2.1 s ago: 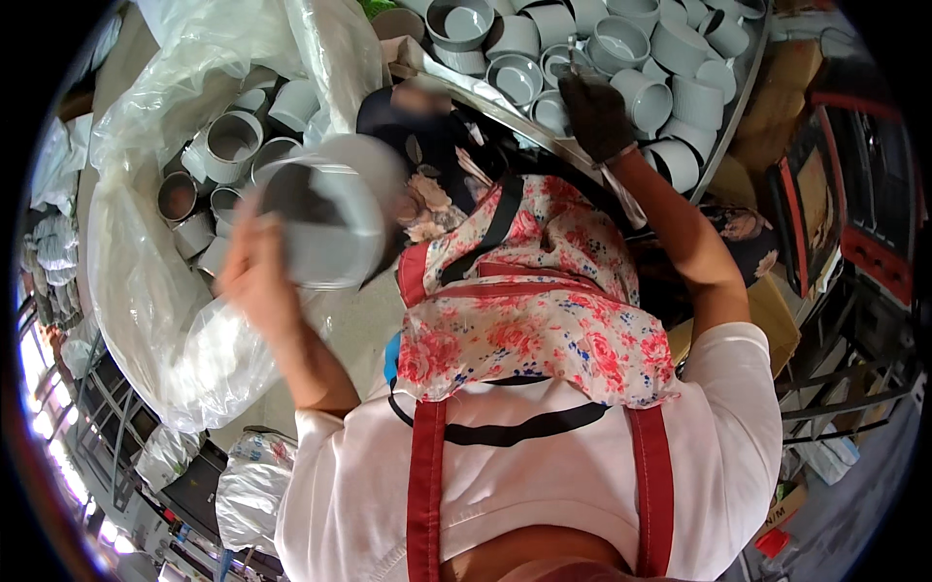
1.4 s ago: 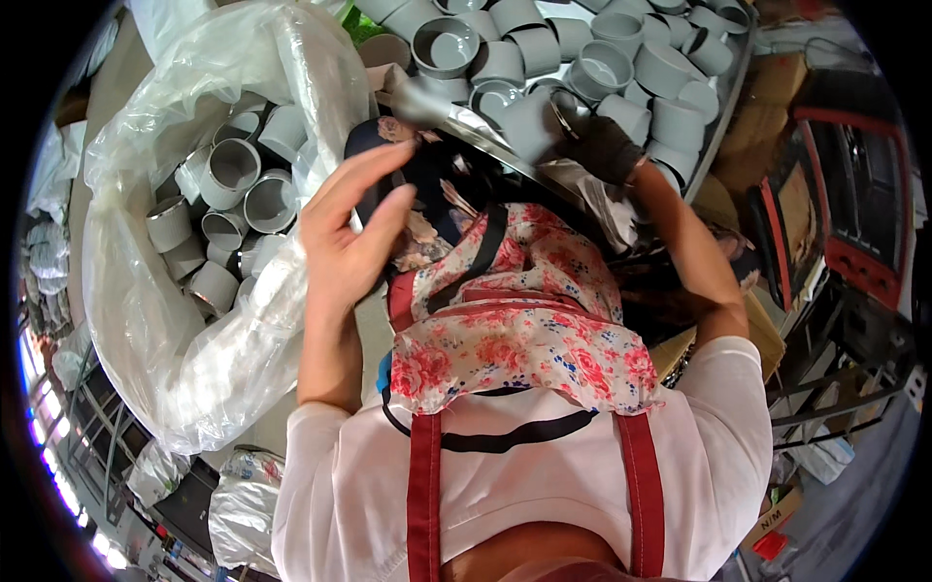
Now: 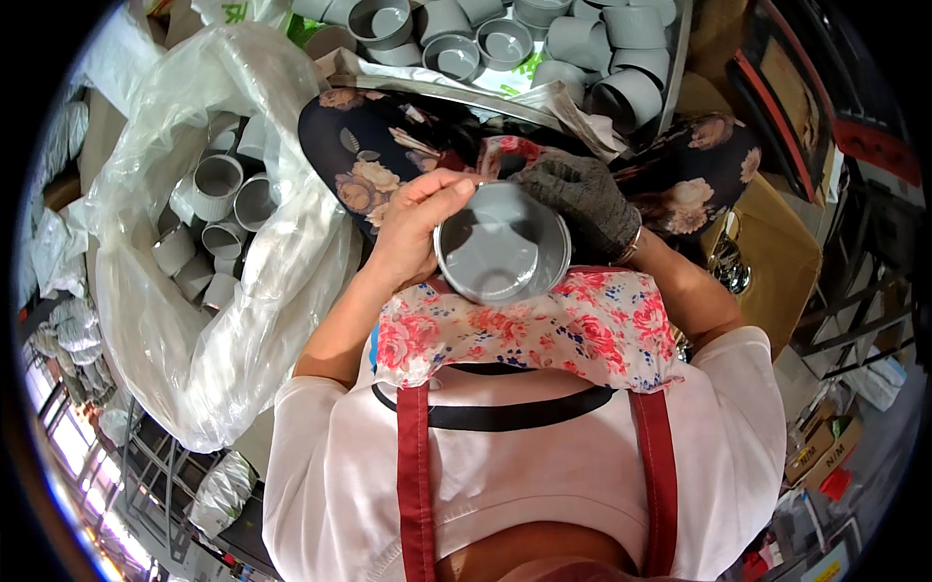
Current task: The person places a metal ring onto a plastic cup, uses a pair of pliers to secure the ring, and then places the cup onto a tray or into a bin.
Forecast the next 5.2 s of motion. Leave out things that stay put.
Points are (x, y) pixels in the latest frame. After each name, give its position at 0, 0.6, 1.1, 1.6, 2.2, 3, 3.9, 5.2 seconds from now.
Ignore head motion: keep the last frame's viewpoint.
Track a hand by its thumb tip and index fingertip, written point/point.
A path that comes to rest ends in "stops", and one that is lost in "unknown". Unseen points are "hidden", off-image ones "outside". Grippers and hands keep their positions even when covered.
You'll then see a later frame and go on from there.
gray ribbed plastic cup: (502, 244) (182, 215) (178, 248) stops
gray ribbed plastic cup: (380, 22) (380, 22) (380, 22) (380, 22) (377, 29) (504, 209) (481, 225) (504, 227)
shiny metal ring: (502, 243) (180, 221) hidden hidden hidden hidden hidden hidden
small bunch of metal rings: hidden hidden hidden hidden hidden (515, 137) (487, 150) (498, 147)
left hand: (461, 186)/(484, 188) (156, 251)/(145, 252) (332, 59)/(322, 41) (395, 38)/(393, 30) (393, 42)/(387, 42) (498, 164)/(490, 122) (473, 168)/(469, 152) (453, 178)/(475, 175)
right hand: (537, 214)/(518, 183) (811, 198)/(800, 188) (841, 128)/(841, 132) (818, 31)/(822, 34) (830, 49)/(827, 46) (550, 191)/(542, 175) (518, 191)/(507, 173) (523, 198)/(502, 162)

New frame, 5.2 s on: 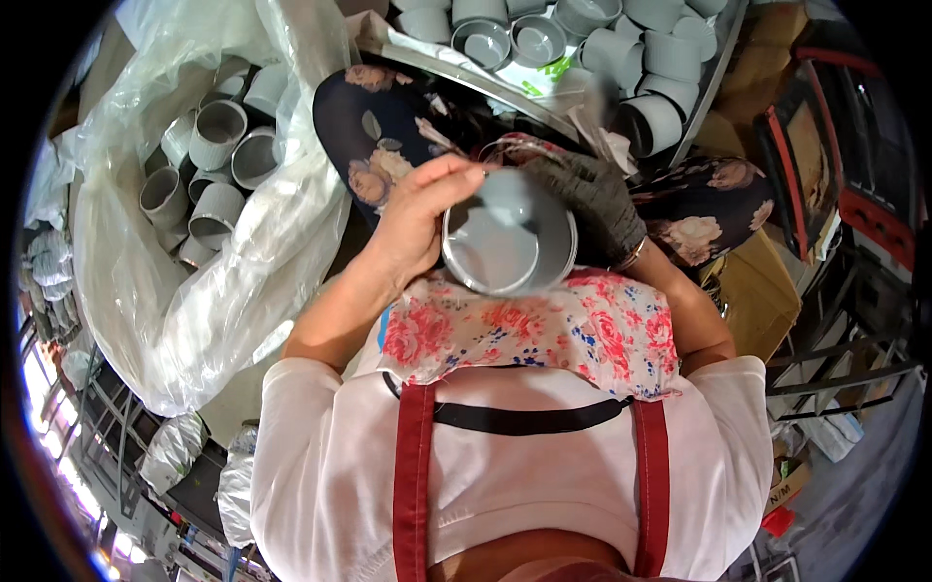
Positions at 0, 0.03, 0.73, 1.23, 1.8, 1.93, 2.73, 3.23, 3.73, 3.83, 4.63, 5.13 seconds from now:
gray ribbed plastic cup: (510, 233) (508, 239) (169, 187) (172, 200) (172, 200) (172, 200) (172, 200) (172, 200) (172, 200) (172, 200) hidden hidden
gray ribbed plastic cup: (612, 61) (612, 61) (607, 56) (510, 194) (496, 223) (495, 219) (499, 235) (336, 195) (176, 202) stops
gray ribbed plastic cup: (587, 10) (587, 10) (587, 10) (587, 10) (587, 10) (587, 10) (587, 10) (583, 9) (519, 64) (518, 149) (502, 202) (513, 248)
small bunch of metal rings: (521, 151) (521, 150) (644, 77) (559, 105) (522, 167) (546, 124) (546, 157) outside (549, 28) (530, 84) (499, 187) (514, 253)
left hand: (471, 175)/(492, 175) (476, 179)/(492, 182) (201, 186)/(189, 162) (534, 151)/(530, 75) (487, 203)/(489, 186) (474, 200)/(476, 183) (472, 171)/(487, 150) (267, 188)/(256, 161) (394, 98)/(381, 43) (496, 123)/(503, 48) (463, 185)/(484, 162) (484, 192)/(495, 188)
right hand: (536, 209)/(523, 168) (536, 212)/(520, 173) (606, 56)/(617, 63) (570, 170)/(559, 155) (534, 192)/(520, 172) (531, 194)/(520, 176) (538, 206)/(524, 177) (588, 25)/(582, 0) (562, 55)/(558, 54) (568, 111)/(553, 109) (560, 225)/(549, 197) (548, 198)/(533, 190)

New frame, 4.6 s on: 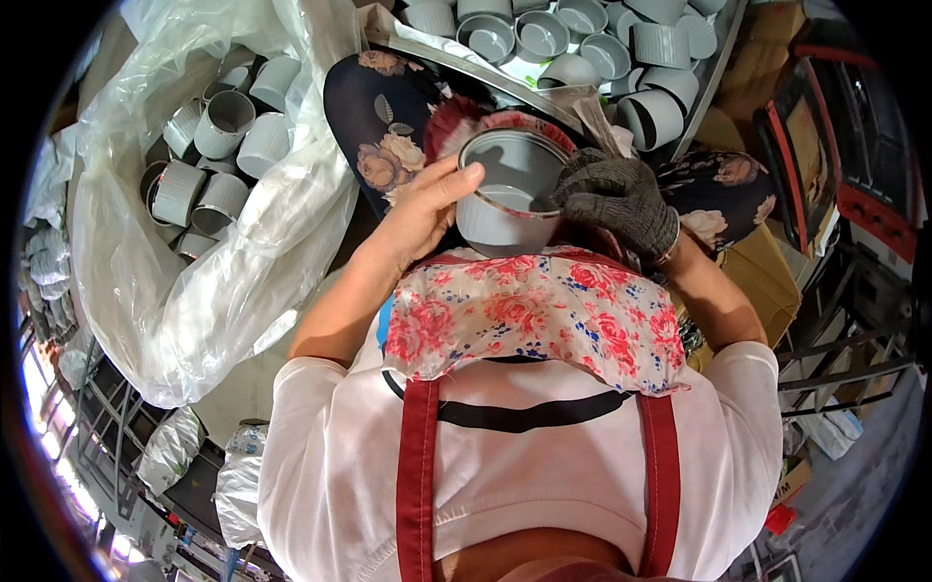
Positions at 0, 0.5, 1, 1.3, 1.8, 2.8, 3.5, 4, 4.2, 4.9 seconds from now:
gray ribbed plastic cup: (510, 192) (520, 238) (214, 114) (230, 116) (230, 116) hidden hidden hidden hidden hidden
small bunch of metal rings: (513, 172) (527, 236) (218, 98) hidden hidden hidden hidden hidden hidden hidden
bunch of shiny metal rings: hidden hidden hidden hidden hidden hidden (679, 253) (717, 264) (757, 280) (867, 139)
left hand: (478, 169)/(497, 149) (499, 175)/(509, 171) (159, 205)/(146, 188) (565, 239)/(577, 226) (541, 192)/(539, 184) (538, 107)/(533, 92) (519, 115)/(520, 100) (531, 110)/(529, 95) (533, 111)/(532, 94) (527, 107)/(524, 92)
right hand: (573, 210)/(562, 182) (561, 183)/(546, 176) (549, 193)/(525, 179) (603, 269)/(605, 258) (825, 197)/(824, 200) (865, 105)/(874, 103) (694, 237)/(695, 244) (734, 275)/(736, 273) (772, 288)/(775, 285) (867, 163)/(872, 166)

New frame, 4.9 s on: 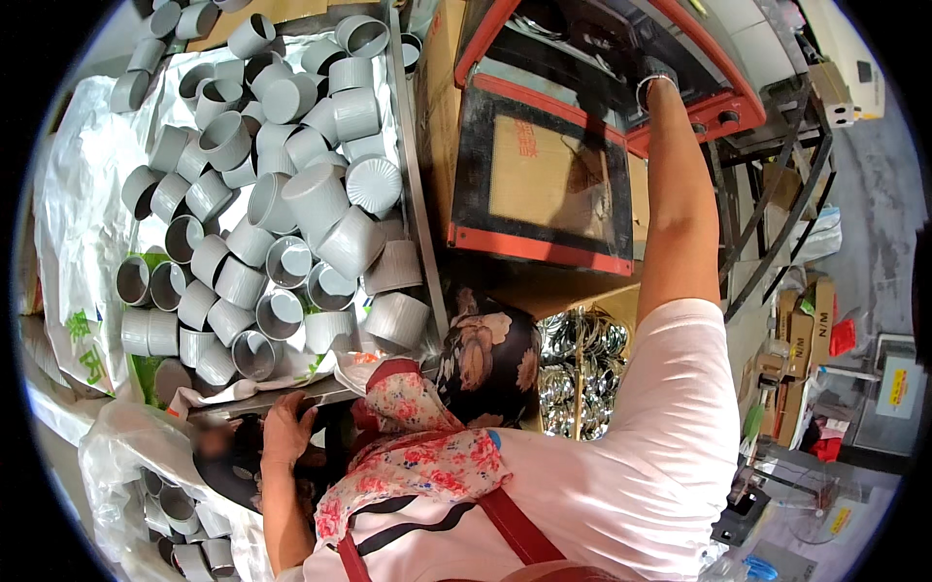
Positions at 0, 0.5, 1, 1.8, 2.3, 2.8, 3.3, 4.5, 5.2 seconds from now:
gray ribbed plastic cup: hidden hidden hidden hidden hidden hidden (195, 385) (170, 357) (350, 493)
bunch of shiny metal rings: hidden hidden hidden (586, 340) (636, 236) (619, 50) hidden hidden hidden
bunch of shiny metal rings: hidden hidden hidden hidden hidden hidden hidden (555, 51) (333, 458)
left hand: (311, 411)/(301, 397) (315, 418)/(307, 400) (307, 418)/(298, 403) (314, 412)/(304, 394) (317, 413)/(306, 394) (314, 409)/(303, 392) (297, 405)/(290, 388) (159, 383)/(160, 376) (331, 492)/(304, 469)
right hand: (638, 69)/(646, 64) (595, 309)/(588, 305) (506, 337)/(510, 332) (606, 331)/(609, 330) (664, 236)/(662, 239) (644, 42)/(655, 46) (571, 20)/(567, 8) (571, 37)/(568, 33) (360, 492)/(349, 473)

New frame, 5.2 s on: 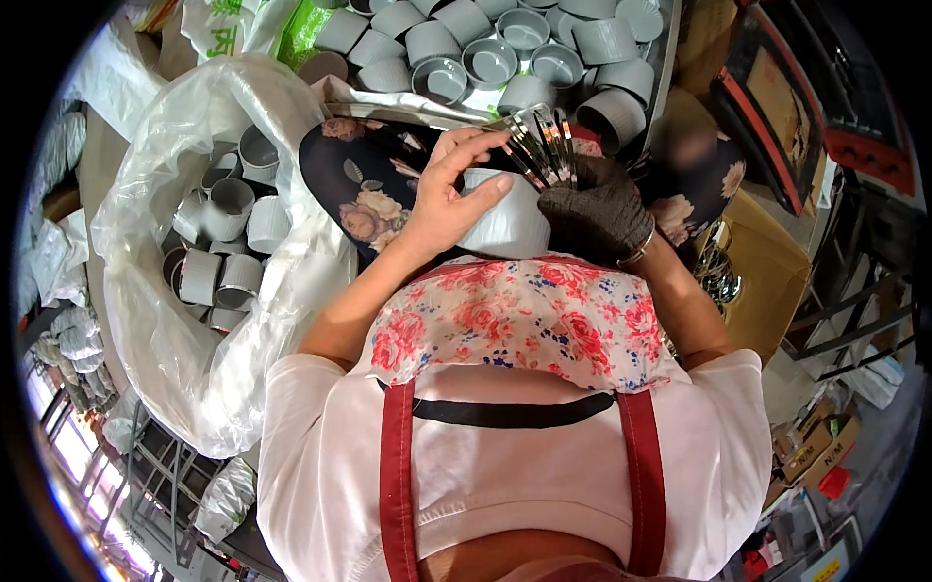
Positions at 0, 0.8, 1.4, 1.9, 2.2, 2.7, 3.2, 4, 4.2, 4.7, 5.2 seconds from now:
gray ribbed plastic cup: (505, 215) (492, 235) (489, 262) (212, 232) (225, 245) stops
gray ribbed plastic cup: (438, 81) (438, 81) (438, 81) (438, 81) (447, 82) (446, 233) (445, 254) (458, 269) (453, 275) (222, 174) (222, 174)
gray ribbed plastic cup: (488, 63) (488, 63) (488, 63) (488, 63) (488, 63) (488, 63) (488, 63) (488, 63) (488, 63) (488, 63) (484, 83)
bunch of shiny metal rings: (542, 148) (513, 177) (496, 182) (499, 38) (467, 66) (475, 134) (446, 168) (457, 179) (441, 182) (510, 69) (495, 64)
left hand: (508, 185)/(502, 140) (453, 194)/(464, 188) (452, 207)/(455, 212) (180, 290)/(164, 283) (302, 200)/(294, 179) (448, 198)/(427, 148) (417, 236)/(420, 220) (409, 221)/(415, 220) (407, 222)/(407, 223) (213, 277)/(198, 263) (374, 195)/(366, 169)
right hand: (546, 200)/(539, 181) (535, 219)/(541, 208) (505, 220)/(492, 205) (494, 71)/(493, 69) (471, 91)/(474, 86) (490, 192)/(482, 179) (477, 207)/(472, 195) (467, 220)/(455, 203) (444, 211)/(438, 201) (493, 78)/(497, 69) (478, 90)/(487, 86)

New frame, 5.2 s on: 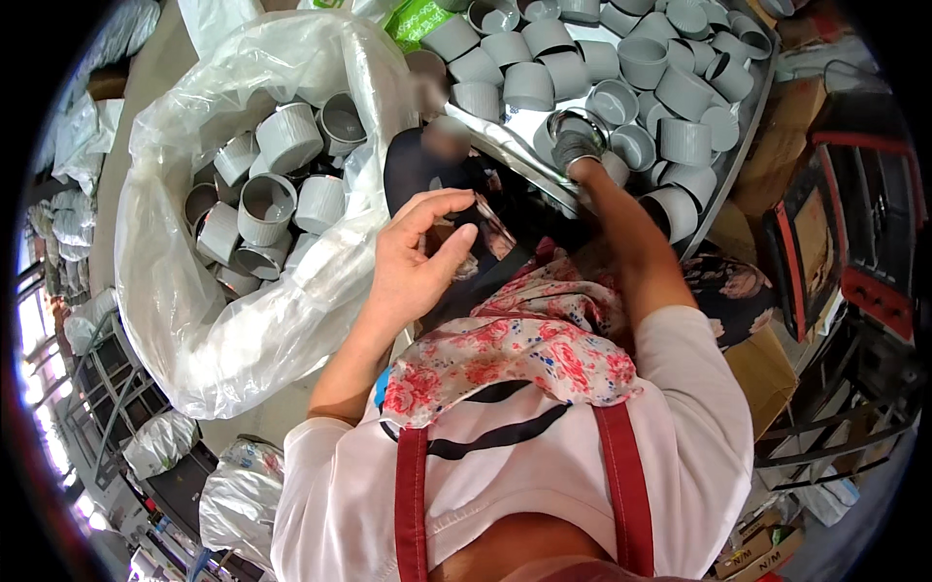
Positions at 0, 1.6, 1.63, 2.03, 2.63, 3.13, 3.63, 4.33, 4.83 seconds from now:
gray ribbed plastic cup: (561, 143) (497, 306) (496, 305) (493, 298) (491, 344) (253, 156) (301, 169) stops
gray ribbed plastic cup: (596, 171) (596, 171) (596, 171) (596, 171) (596, 171) (589, 166) (543, 249) (497, 310) (497, 301)
bunch of shiny metal rings: (577, 128) (558, 217) (559, 215) (563, 241) (517, 250) (600, 140) (583, 172) (571, 245) (566, 252)
left hand: (461, 228)/(461, 200) (481, 277)/(480, 272) (476, 276)/(475, 273) (463, 271)/(481, 255) (479, 284)/(475, 291) (276, 247)/(262, 223) (522, 302)/(522, 280) (489, 290)/(492, 269) (472, 277)/(476, 238)
right hand: (554, 147)/(562, 146) (544, 277)/(530, 255) (544, 276)/(531, 253) (548, 294)/(546, 281) (519, 303)/(508, 290) (579, 164)/(589, 152) (586, 199)/(574, 190) (546, 293)/(530, 281) (552, 307)/(553, 298)

